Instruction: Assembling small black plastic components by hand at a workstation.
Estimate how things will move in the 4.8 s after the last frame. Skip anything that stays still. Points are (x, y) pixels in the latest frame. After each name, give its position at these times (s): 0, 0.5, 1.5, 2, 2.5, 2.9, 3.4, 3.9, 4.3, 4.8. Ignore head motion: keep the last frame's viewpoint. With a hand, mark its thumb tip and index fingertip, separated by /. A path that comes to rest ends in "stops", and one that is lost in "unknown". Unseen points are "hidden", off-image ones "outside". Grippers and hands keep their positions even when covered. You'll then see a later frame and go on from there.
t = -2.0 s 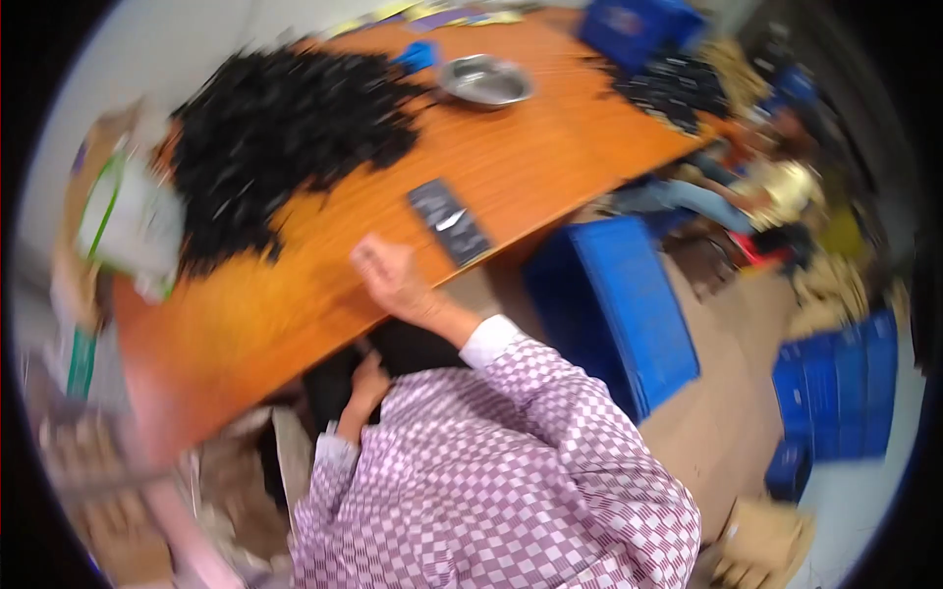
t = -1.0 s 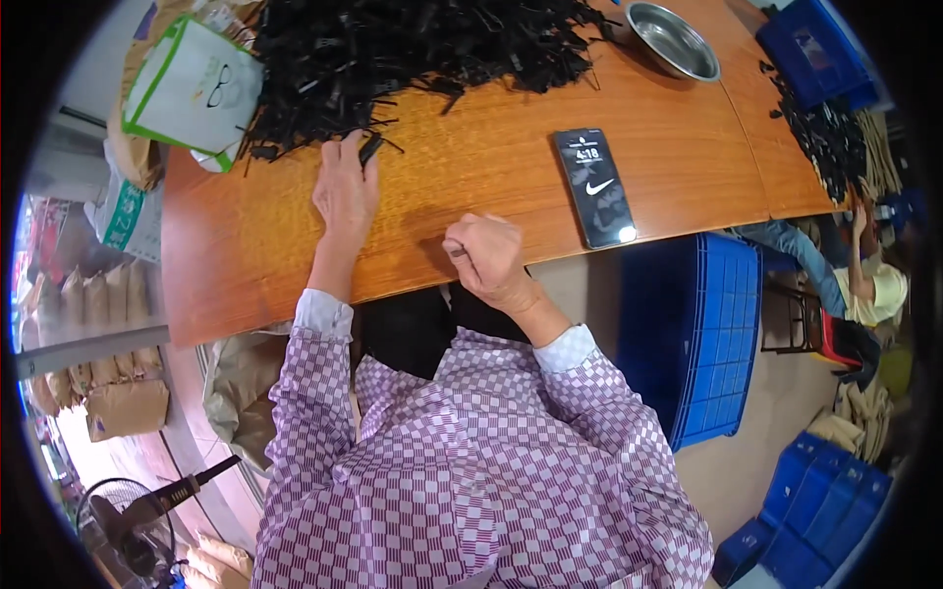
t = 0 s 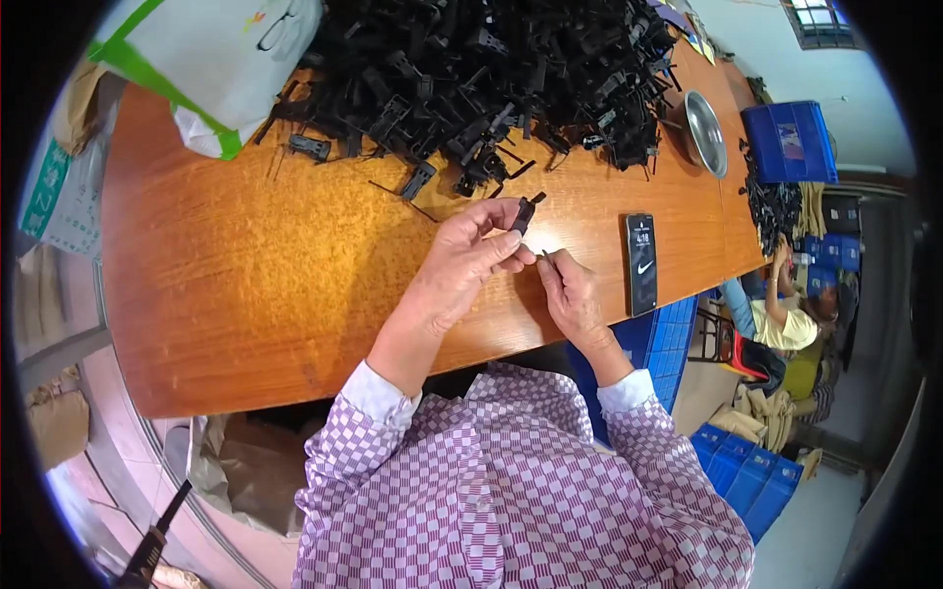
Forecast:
small red-handled trimming knife: (550, 262) (533, 258) (557, 390) (574, 411) (574, 383) hidden hidden hidden hidden hidden
small black plastic part: (523, 216) (508, 227) (523, 387) (559, 427) (548, 381) (535, 377) (528, 371) (556, 401) (542, 435) (507, 419)
left hand: (514, 228)/(517, 212) (507, 242)/(508, 215) (508, 390)/(524, 371) (547, 424)/(590, 404) (528, 402)/(546, 377) (524, 394)/(518, 342) (515, 389)/(524, 352) (552, 413)/(559, 389) (547, 438)/(547, 424) (516, 422)/(512, 408)
right hand: (539, 263)/(548, 267) (527, 261)/(536, 264) (542, 374)/(539, 371) (561, 408)/(556, 409) (567, 370)/(564, 373) (552, 401)/(552, 394) (539, 392)/(533, 381) (583, 404)/(558, 395) (569, 437)/(546, 433) (527, 421)/(514, 419)

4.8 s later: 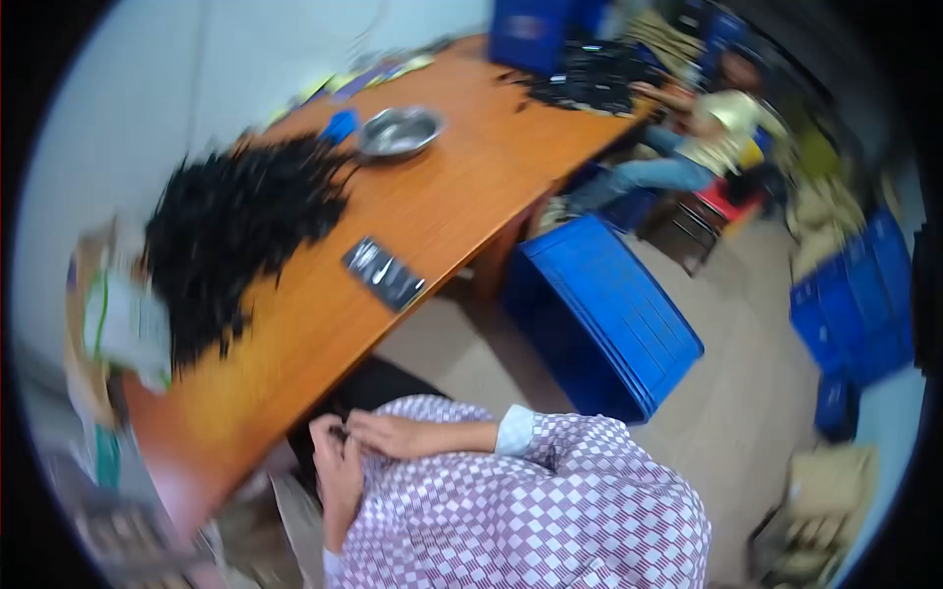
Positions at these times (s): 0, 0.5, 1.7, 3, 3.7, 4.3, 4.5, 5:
small red-handled trimming knife: hidden (365, 396) (406, 400) (404, 392) (406, 396) (374, 387) (373, 394) (388, 423)
small black plastic part: (339, 433) (358, 396) (347, 407) (345, 403) (349, 408) (341, 403) (338, 400) (328, 393)
left hand: (356, 436)/(341, 423) (365, 403)/(357, 386) (331, 406)/(341, 403) (330, 407)/(336, 400) (334, 410)/(340, 401) (375, 416)/(369, 389) (374, 422)/(367, 394) (336, 405)/(322, 379)
right hand: (358, 430)/(360, 435) (366, 400)/(366, 408) (373, 374)/(384, 391) (376, 367)/(387, 384) (376, 374)/(386, 390) (367, 403)/(375, 400) (365, 409)/(375, 406) (349, 383)/(332, 388)

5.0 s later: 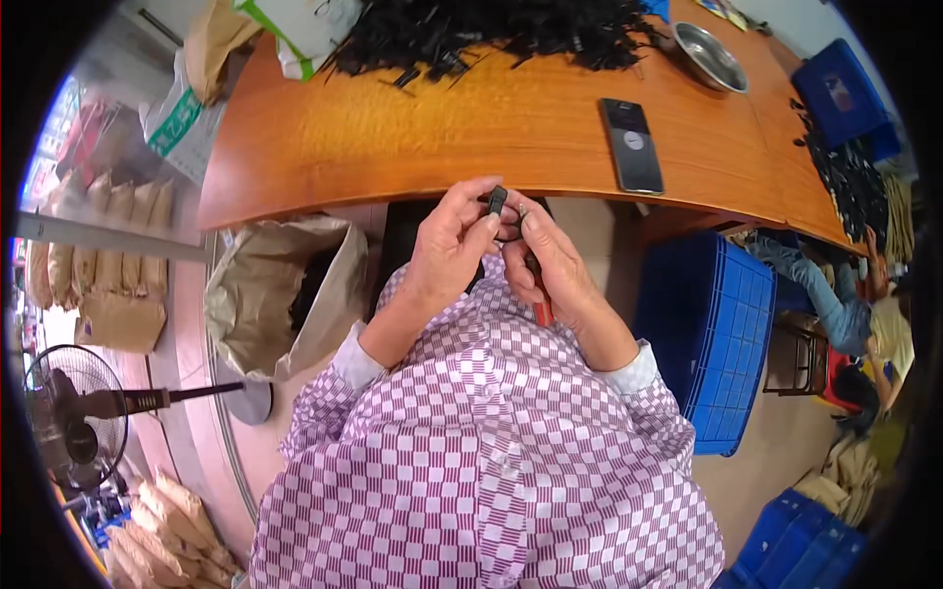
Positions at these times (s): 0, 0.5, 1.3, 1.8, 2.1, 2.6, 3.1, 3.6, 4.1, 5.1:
small red-handled trimming knife: (535, 277) (513, 291) (573, 233) (603, 249) (615, 256) (631, 264) (589, 290) hidden hidden hidden
small black plastic part: (497, 202) (491, 224) (507, 224) (448, 226) (446, 221) (446, 223) (447, 229) (453, 226) (473, 223) (480, 231)
left hand: (496, 220)/(499, 183) (485, 241)/(491, 203) (501, 238)/(513, 216) (438, 226)/(449, 217) (436, 221)/(445, 210) (436, 220)/(446, 207) (443, 222)/(450, 211) (457, 220)/(463, 215) (472, 212)/(478, 213) (482, 222)/(486, 217)
right hand: (536, 210)/(499, 199) (505, 230)/(479, 226) (575, 247)/(567, 236) (697, 356)/(694, 362) (701, 349)/(703, 354) (625, 267)/(625, 263) (577, 290)/(577, 290) (545, 299)/(549, 296) (564, 316)/(566, 315) (575, 327)/(580, 323)

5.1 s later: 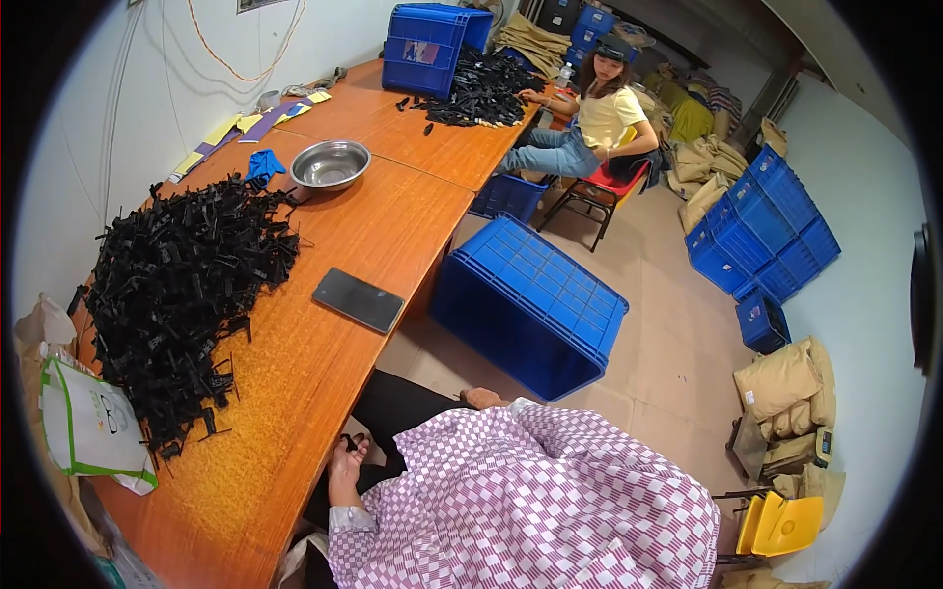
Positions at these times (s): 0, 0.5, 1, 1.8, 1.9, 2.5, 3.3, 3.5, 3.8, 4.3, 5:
small black plastic part: (351, 443) (349, 452) hidden hidden hidden hidden (441, 388) (434, 400) (428, 405) (425, 406) (420, 405)
left hand: (345, 438)/(342, 432) (349, 445)/(339, 437) (359, 449)/(348, 435) (362, 445)/(360, 435) (360, 443)/(359, 433) (376, 450)/(370, 440) (448, 388)/(450, 382) (448, 403)/(448, 397) (442, 405)/(440, 399) (438, 406)/(437, 399) (433, 406)/(433, 399)
right hand: (464, 407)/(463, 401) (450, 406)/(450, 406) (441, 407)/(441, 405) (447, 395)/(446, 393) (448, 382)/(447, 380) (535, 326)/(545, 313) (525, 341)/(531, 328) (522, 342)/(531, 331) (523, 342)/(533, 332) (514, 324)/(528, 319) (500, 330)/(513, 322)

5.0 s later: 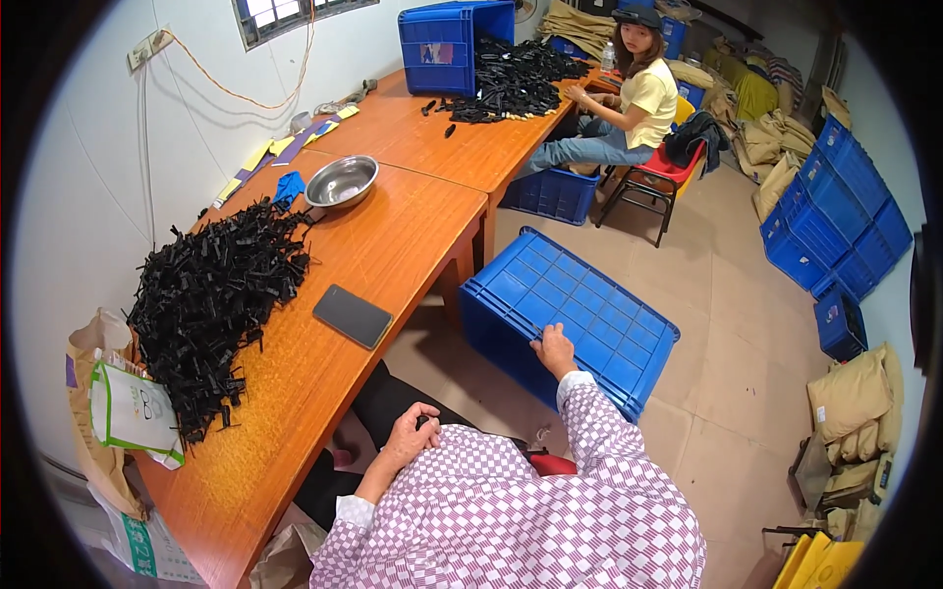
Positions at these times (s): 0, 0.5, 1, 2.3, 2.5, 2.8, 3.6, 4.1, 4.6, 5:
small black plastic part: (423, 421) (423, 422) (423, 423) (415, 421) (417, 419) (434, 366) hidden hidden (434, 393) hidden
right hand: (533, 345)/(548, 337) (537, 354)/(551, 344) (537, 353)/(551, 344) (535, 353)/(548, 344) (536, 352)/(548, 343) (625, 316)/(637, 307) (607, 353)/(608, 357) (605, 362)/(607, 365) stops

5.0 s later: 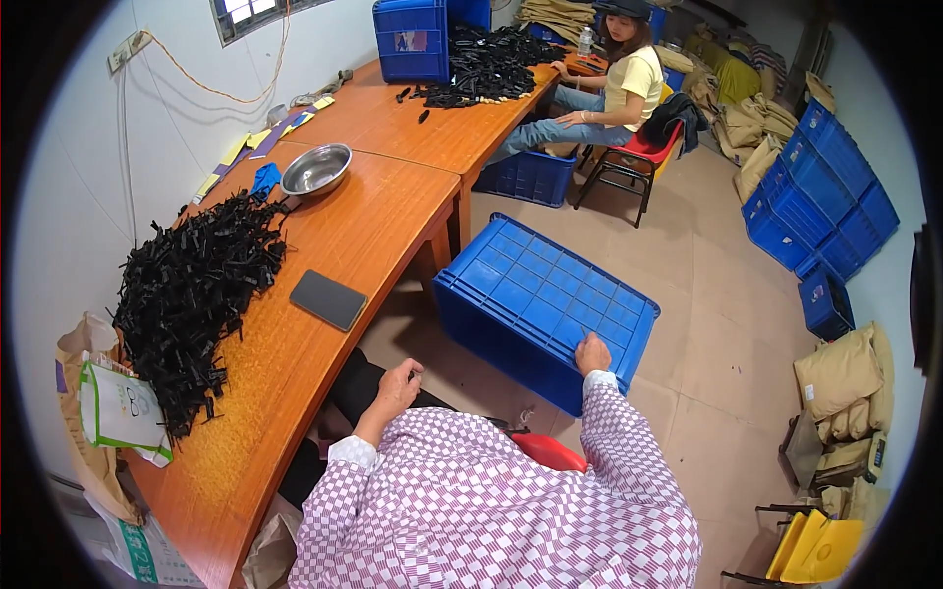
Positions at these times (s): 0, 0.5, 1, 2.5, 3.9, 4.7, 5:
small red-handled trimming knife: hidden hidden (283, 404) (252, 446) (252, 344) (274, 416) (294, 437)
small black plastic part: hidden hidden hidden hidden (218, 369) (277, 432) (307, 458)
left hand: (417, 379)/(418, 370) (413, 384)/(416, 374) (348, 420)/(366, 413) outside/(289, 588) (240, 386)/(237, 380) (299, 444)/(292, 446) (314, 457)/(308, 459)
right hand: (584, 341)/(588, 342) (549, 325)/(551, 326) (281, 406)/(276, 408) (253, 441)/(253, 436) (242, 347)/(245, 359) (271, 421)/(284, 432) (291, 444)/(302, 453)

